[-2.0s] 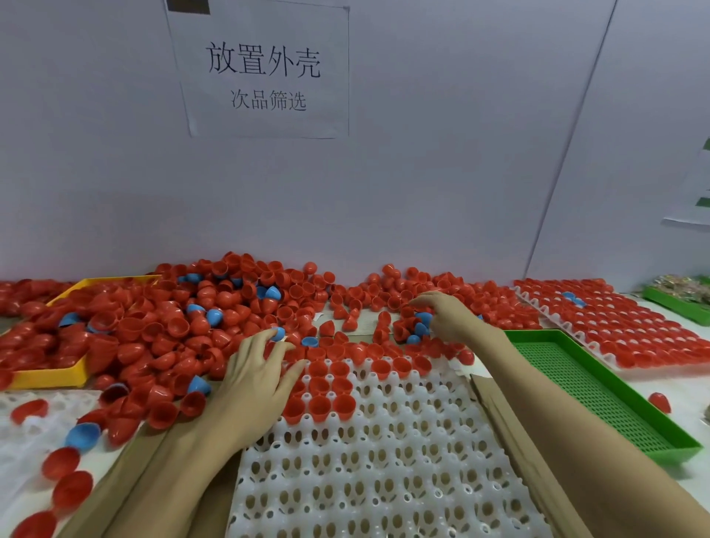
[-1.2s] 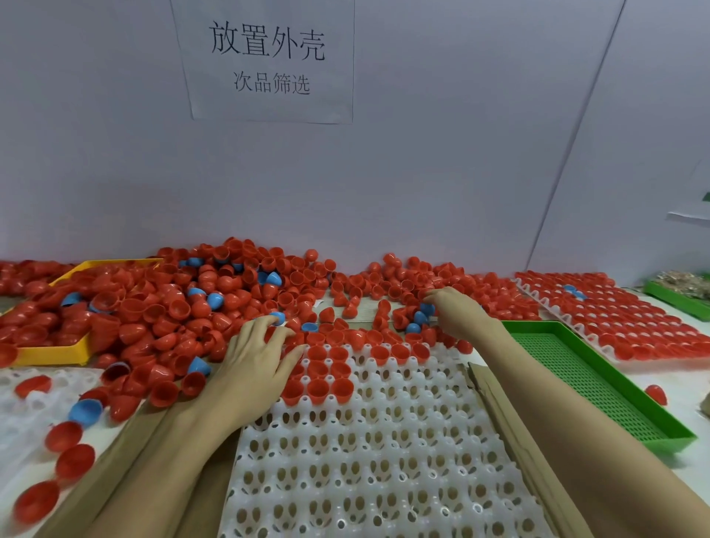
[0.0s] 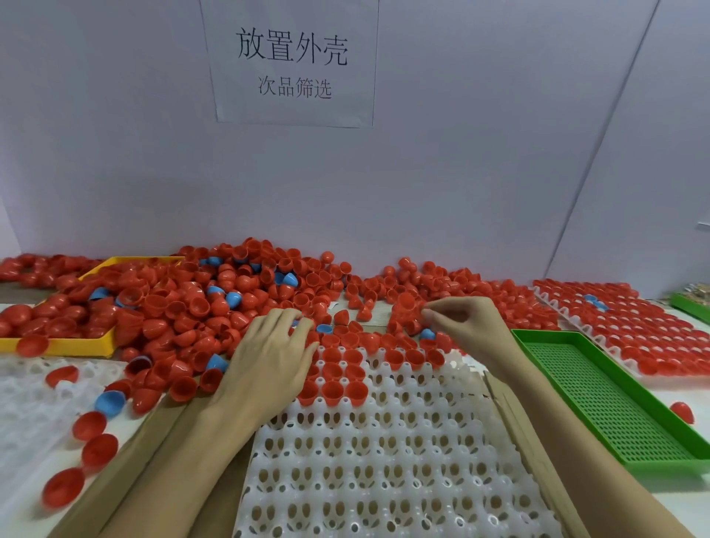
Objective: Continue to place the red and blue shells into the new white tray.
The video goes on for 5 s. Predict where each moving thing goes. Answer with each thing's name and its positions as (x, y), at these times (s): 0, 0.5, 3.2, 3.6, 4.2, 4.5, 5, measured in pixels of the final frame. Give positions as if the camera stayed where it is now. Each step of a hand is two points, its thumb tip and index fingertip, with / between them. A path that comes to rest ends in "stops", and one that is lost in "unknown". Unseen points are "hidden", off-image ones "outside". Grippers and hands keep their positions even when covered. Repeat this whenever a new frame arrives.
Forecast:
red plastic shell: (413, 317) (388, 357) hidden hidden hidden hidden hidden
red plastic shell: hidden hidden hidden hidden (446, 296) (404, 324) (391, 384)
red plastic shell: hidden hidden hidden hidden (444, 318) (421, 343) hidden
left hand: (312, 345)/(309, 329) (374, 359)/(379, 350) unknown
right hand: (423, 315)/(420, 307) (399, 356)/(393, 353) (435, 299)/(434, 272) (430, 301)/(423, 283) (448, 304)/(427, 311) (426, 319)/(401, 343) (411, 325)/(406, 387)

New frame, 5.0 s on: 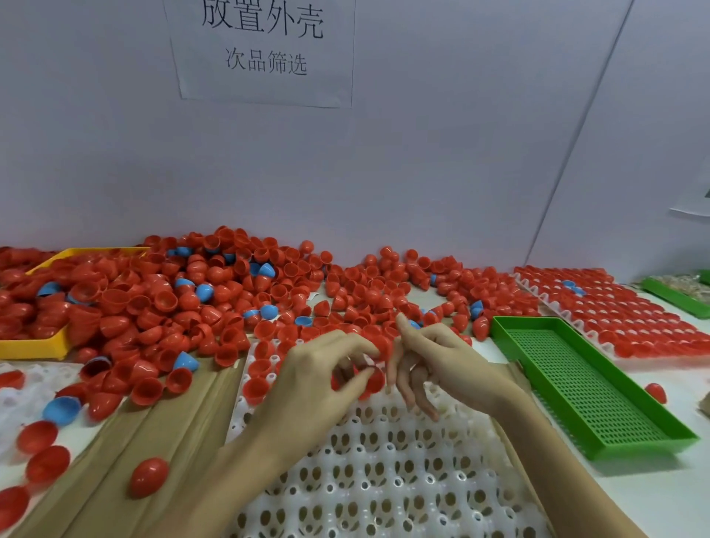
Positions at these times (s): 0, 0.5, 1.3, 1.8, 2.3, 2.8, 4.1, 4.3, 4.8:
red plastic shell: (374, 379) (360, 349) hidden hidden hidden hidden hidden hidden hidden
red plastic shell: hidden hidden hidden hidden hidden hidden (401, 355) (386, 340) (379, 358)
left hand: (370, 372)/(381, 354) (368, 362)/(361, 325) (322, 352)/(304, 317) (302, 340)/(286, 308) (272, 329)/(266, 307) (303, 337)/(291, 311) (362, 377)/(386, 343) (377, 375)/(375, 362) (356, 370)/(375, 363)
right hand: (394, 316)/(389, 381) (370, 362)/(367, 346) (399, 335)/(389, 329) (358, 338)/(359, 334) (365, 340)/(349, 329) (420, 286)/(403, 282) (402, 338)/(387, 363) (401, 332)/(390, 325) (387, 347)/(380, 347)

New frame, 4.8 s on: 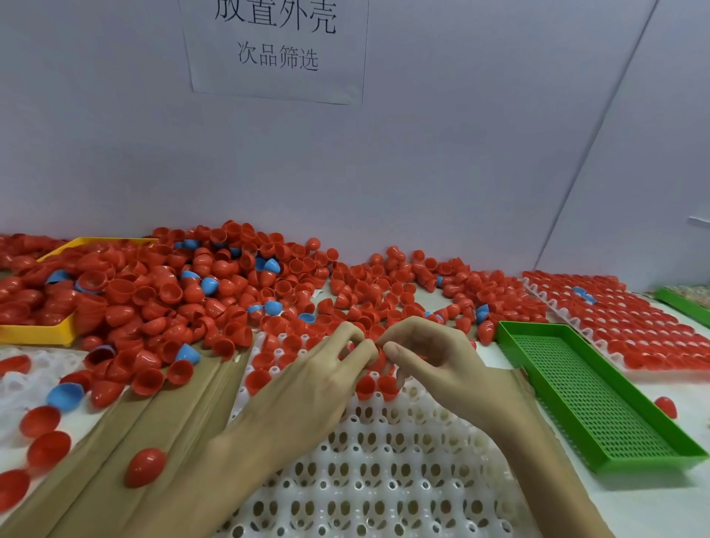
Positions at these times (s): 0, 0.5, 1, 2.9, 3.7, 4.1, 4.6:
blue plastic shell: hidden hidden hidden hidden (362, 360) (365, 357) (429, 351)
blue plastic shell: hidden hidden hidden hidden (385, 346) (379, 380) (445, 363)
red plastic shell: (378, 357) (426, 355) (418, 364) hidden hidden hidden hidden
left hand: (356, 369)/(375, 363) (373, 369)/(382, 345) (415, 491)/(439, 442) unknown
right hand: (387, 347)/(381, 346) (423, 349)/(413, 339) (425, 352)/(405, 349) unknown

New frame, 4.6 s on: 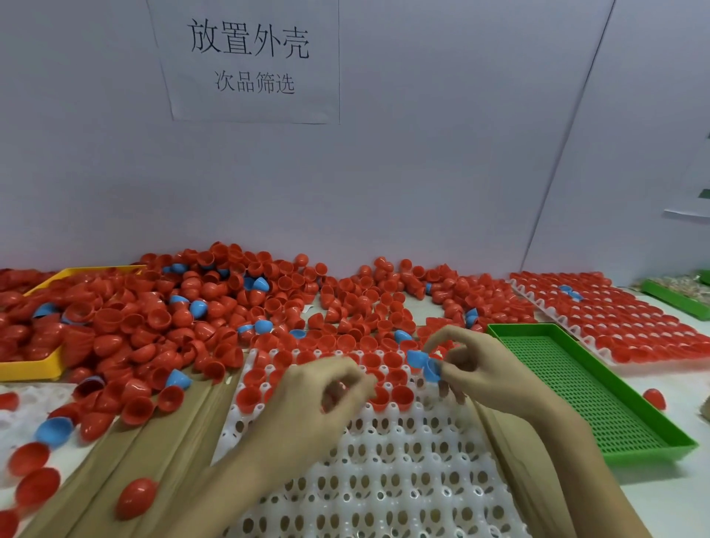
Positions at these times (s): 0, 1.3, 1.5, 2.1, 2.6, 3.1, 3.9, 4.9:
blue plastic shell: (417, 359) (419, 378) stops
blue plastic shell: (433, 371) (426, 396) stops
red plastic shell: hidden hidden hidden (389, 303) (369, 364) (367, 390) (451, 394) (444, 394)
left hand: (373, 381)/(372, 398) (412, 489)/(422, 452) (405, 488)/(416, 454) (414, 473)/(421, 440) (371, 375)/(366, 369) (393, 409)/(384, 365) (413, 460)/(394, 459) (411, 455)/(387, 455)
right hand: (435, 363)/(426, 356) (377, 304)/(354, 275) (366, 307)/(355, 282) (401, 301)/(394, 295) (390, 352)/(378, 345) (376, 382)/(375, 367) (437, 380)/(442, 379) (407, 300)/(385, 290)

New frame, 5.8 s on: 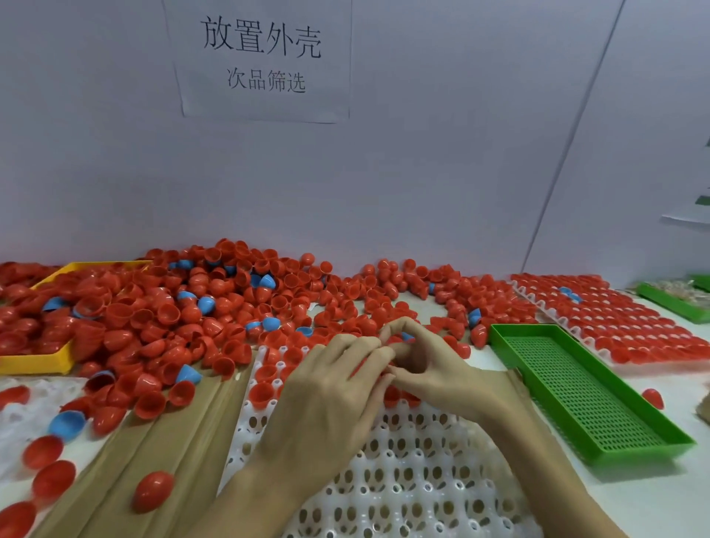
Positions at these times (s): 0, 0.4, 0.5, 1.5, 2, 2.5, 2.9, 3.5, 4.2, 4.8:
red plastic shell: hidden (391, 381) (394, 381) (276, 388) (273, 412) (273, 412) (273, 412) (273, 412) (273, 412) hidden
red plastic shell: hidden hidden hidden hidden hidden hidden hidden (358, 348) (311, 354) (305, 395)
red plastic shell: hidden hidden hidden hidden hidden hidden hidden (370, 354) (398, 351) (396, 354)
left hand: (387, 374)/(394, 352) (370, 378)/(392, 357) (374, 382)/(388, 359) (267, 383)/(288, 374) (272, 374)/(286, 372) (265, 292)/(287, 289) (266, 313)/(284, 308) (362, 362)/(371, 353) (302, 371)/(321, 328) (294, 399)/(315, 388)
right hand: (380, 369)/(378, 347) (381, 360)/(367, 356) (384, 357)/(365, 355) (392, 345)/(372, 355) (401, 339)/(378, 356) (401, 336)/(377, 361) (403, 335)/(378, 361) (385, 366)/(378, 331) (398, 360)/(402, 350) (397, 361)/(399, 352)

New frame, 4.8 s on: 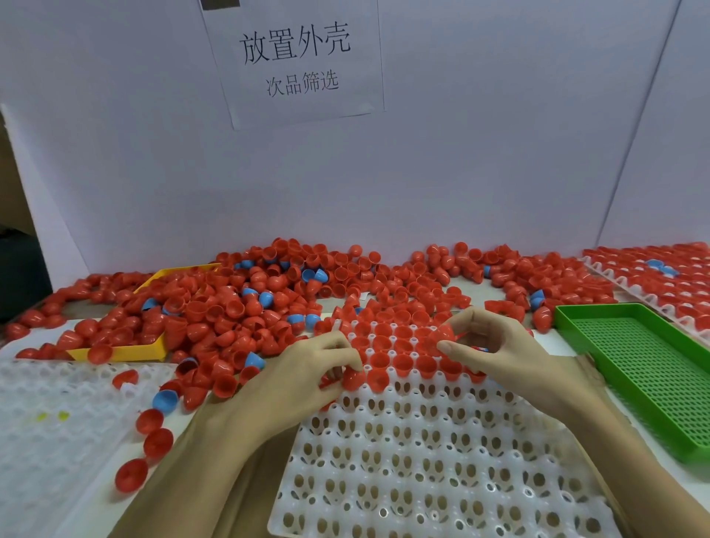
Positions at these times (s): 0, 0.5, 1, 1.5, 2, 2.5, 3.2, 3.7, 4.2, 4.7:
red plastic shell: (352, 378) (352, 398) stops
red plastic shell: (442, 338) (444, 344) (442, 345) (407, 365) (392, 381) (382, 382) (374, 383) (380, 398) stops
left hand: (343, 382)/(362, 373) (367, 378)/(368, 379) (376, 368)/(383, 362) (369, 343)/(381, 334) (374, 382)/(383, 376) (405, 380)/(413, 358) (377, 377)/(374, 367) (384, 384)/(396, 383) (244, 314)/(252, 288) (305, 296)/(298, 264)
right hand: (441, 345)/(443, 336) (439, 359)/(435, 327) (436, 359)/(432, 333) (422, 386)/(408, 356) (454, 330)/(437, 325) (481, 314)/(468, 314) (485, 313)/(471, 311) (499, 313)/(485, 309) (494, 314)/(482, 311) (491, 313)/(476, 313)

